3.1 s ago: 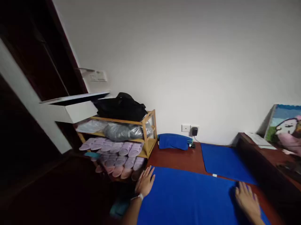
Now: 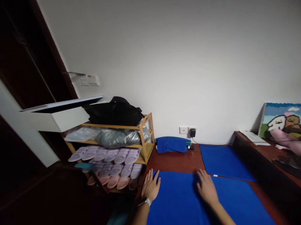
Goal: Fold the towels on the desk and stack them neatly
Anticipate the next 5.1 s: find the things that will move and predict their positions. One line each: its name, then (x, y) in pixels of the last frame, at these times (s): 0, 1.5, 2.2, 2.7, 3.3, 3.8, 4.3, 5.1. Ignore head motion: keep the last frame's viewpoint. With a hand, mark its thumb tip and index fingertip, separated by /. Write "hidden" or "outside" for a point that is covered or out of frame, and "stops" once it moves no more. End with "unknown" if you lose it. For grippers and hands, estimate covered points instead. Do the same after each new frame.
left hand: (159, 178)/(158, 170) (160, 196)/(160, 186) (159, 205)/(160, 191) (152, 191)/(153, 184) (156, 178)/(156, 171) (155, 179)/(154, 171) stops
right hand: (206, 184)/(206, 173) (192, 196)/(190, 183) outside/(259, 215) (251, 207)/(247, 195) (237, 188)/(238, 179) (234, 184)/(234, 176) (162, 183)/(163, 173) (243, 190)/(244, 181)

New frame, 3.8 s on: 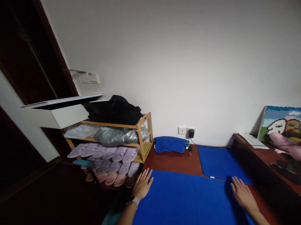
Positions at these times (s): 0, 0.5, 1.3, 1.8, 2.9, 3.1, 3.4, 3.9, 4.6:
right hand: (230, 186)/(230, 178) (158, 182)/(160, 173) (239, 193)/(241, 184) (231, 188)/(232, 180) (239, 193)/(241, 184) (239, 193)/(240, 184) (228, 184)/(229, 178) (166, 183)/(168, 173) (238, 192)/(239, 184)

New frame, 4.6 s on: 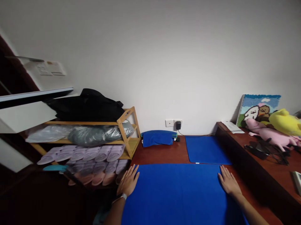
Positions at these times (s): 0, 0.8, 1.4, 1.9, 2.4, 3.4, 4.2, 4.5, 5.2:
left hand: (138, 173)/(138, 165) (138, 173)/(138, 165) (138, 173)/(137, 165) (139, 188)/(140, 179) (135, 197)/(137, 185) (133, 195)/(133, 185) (135, 187)/(135, 179) (145, 173)/(145, 165) (145, 172)/(145, 164)
right hand: (219, 175)/(221, 168) (149, 178)/(152, 166) (221, 175)/(221, 168) (181, 181)/(182, 170) (168, 197)/(171, 183) (234, 202)/(234, 189) (154, 178)/(158, 168) (154, 176)/(157, 166) (218, 174)/(218, 166)

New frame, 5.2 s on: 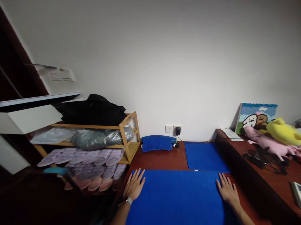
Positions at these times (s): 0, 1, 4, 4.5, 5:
blue towel: (181, 198) (181, 198) (148, 209) (148, 207) (150, 211)
right hand: (217, 182)/(217, 173) (207, 180)/(210, 173) (132, 176)/(132, 175) (133, 176)/(130, 176) (151, 171)/(151, 170)

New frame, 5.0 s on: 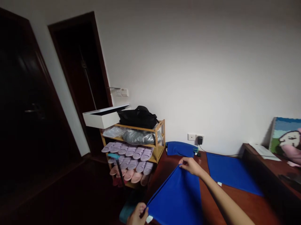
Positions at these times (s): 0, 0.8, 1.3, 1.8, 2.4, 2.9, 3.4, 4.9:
blue towel: (179, 199) outside (232, 200) (240, 224) (234, 222) outside (196, 200) (191, 198)
left hand: (149, 205)/(147, 207) (183, 176)/(181, 171) (193, 169)/(190, 167) (195, 163)/(192, 162) (192, 176)/(188, 174) (212, 206)/(209, 209) (172, 200)/(169, 208) (176, 212)/(178, 198)
right hand: (180, 166)/(179, 165) (268, 180)/(258, 176) (299, 196)/(285, 190) (295, 192)/(281, 185) (298, 209)/(288, 201) (291, 186)/(286, 179) (194, 177)/(191, 174) (209, 184)/(211, 177)

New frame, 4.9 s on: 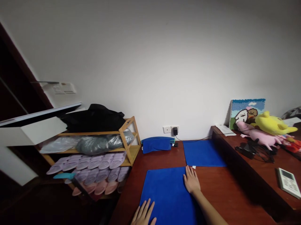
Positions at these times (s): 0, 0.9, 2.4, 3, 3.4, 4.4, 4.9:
left hand: (153, 216)/(154, 201) (169, 176)/(168, 168) (169, 176)/(166, 169) (163, 176)/(161, 168) (183, 184)/(181, 175) (157, 187)/(155, 177) (183, 197)/(181, 184)
right hand: (184, 175)/(186, 167) (185, 176)/(186, 168) (186, 178)/(187, 170) (185, 177)/(187, 169) (186, 179)/(187, 171) (188, 190)/(190, 180) (188, 192)/(189, 181)

